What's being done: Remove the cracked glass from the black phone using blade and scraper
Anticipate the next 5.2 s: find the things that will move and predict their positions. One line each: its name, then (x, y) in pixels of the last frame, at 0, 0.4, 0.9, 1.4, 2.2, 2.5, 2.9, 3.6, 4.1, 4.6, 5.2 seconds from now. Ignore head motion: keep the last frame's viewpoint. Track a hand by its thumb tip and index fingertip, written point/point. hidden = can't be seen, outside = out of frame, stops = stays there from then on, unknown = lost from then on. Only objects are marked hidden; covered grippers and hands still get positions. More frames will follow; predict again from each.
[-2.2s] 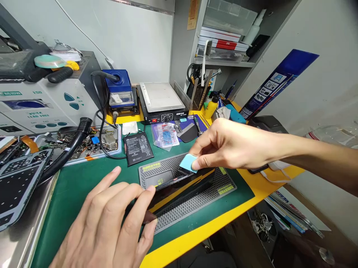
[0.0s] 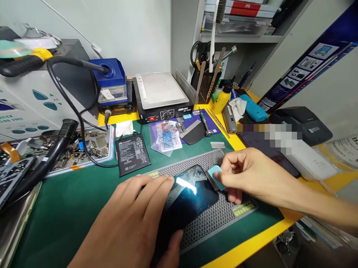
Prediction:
light blue blade scraper: (216, 177) (216, 177) (216, 176) (215, 174) (210, 170) (214, 176) (216, 179) (212, 176) (212, 174) (207, 170) (210, 172)
left hand: (168, 222)/(176, 184) (170, 223)/(174, 184) (177, 214)/(174, 177) (174, 212)/(175, 178) (173, 206)/(172, 178) (171, 212)/(169, 177) (171, 212)/(170, 179) (170, 216)/(170, 180) (172, 217)/(172, 182) (175, 223)/(176, 182) (173, 222)/(173, 178)
right hand: (215, 182)/(230, 182) (214, 181)/(230, 182) (212, 177)/(231, 192) (206, 177)/(223, 189) (201, 176)/(219, 185) (204, 179)/(222, 188) (205, 184)/(225, 193) (203, 175)/(222, 189) (205, 175)/(220, 189) (202, 171)/(216, 186) (203, 178)/(218, 180)

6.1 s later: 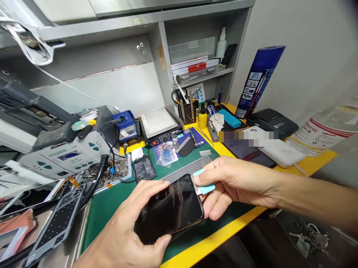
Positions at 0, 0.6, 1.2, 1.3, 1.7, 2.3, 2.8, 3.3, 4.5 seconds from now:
black phone with cracked glass: (169, 210) (177, 224) (181, 227) (181, 227) (176, 219) (176, 220) (177, 223) (175, 216) (160, 227)
light blue blade scraper: (204, 182) (205, 205) (214, 230) (212, 228) (216, 212) (208, 205) (209, 214) (208, 211) (204, 246)
left hand: (155, 230)/(168, 188) (158, 239)/(178, 185) (164, 233)/(177, 211) (164, 231)/(178, 209) (166, 226)/(179, 203) (164, 229)/(176, 200) (164, 230)/(172, 211) (163, 225)/(171, 207) (161, 229)/(169, 235)
right hand: (192, 183)/(197, 196) (196, 211)/(203, 229) (201, 244)/(240, 265) (203, 239)/(240, 259) (208, 215)/(237, 238) (200, 212)/(200, 214) (201, 228)/(201, 233) (199, 217)/(200, 229) (194, 258)/outside

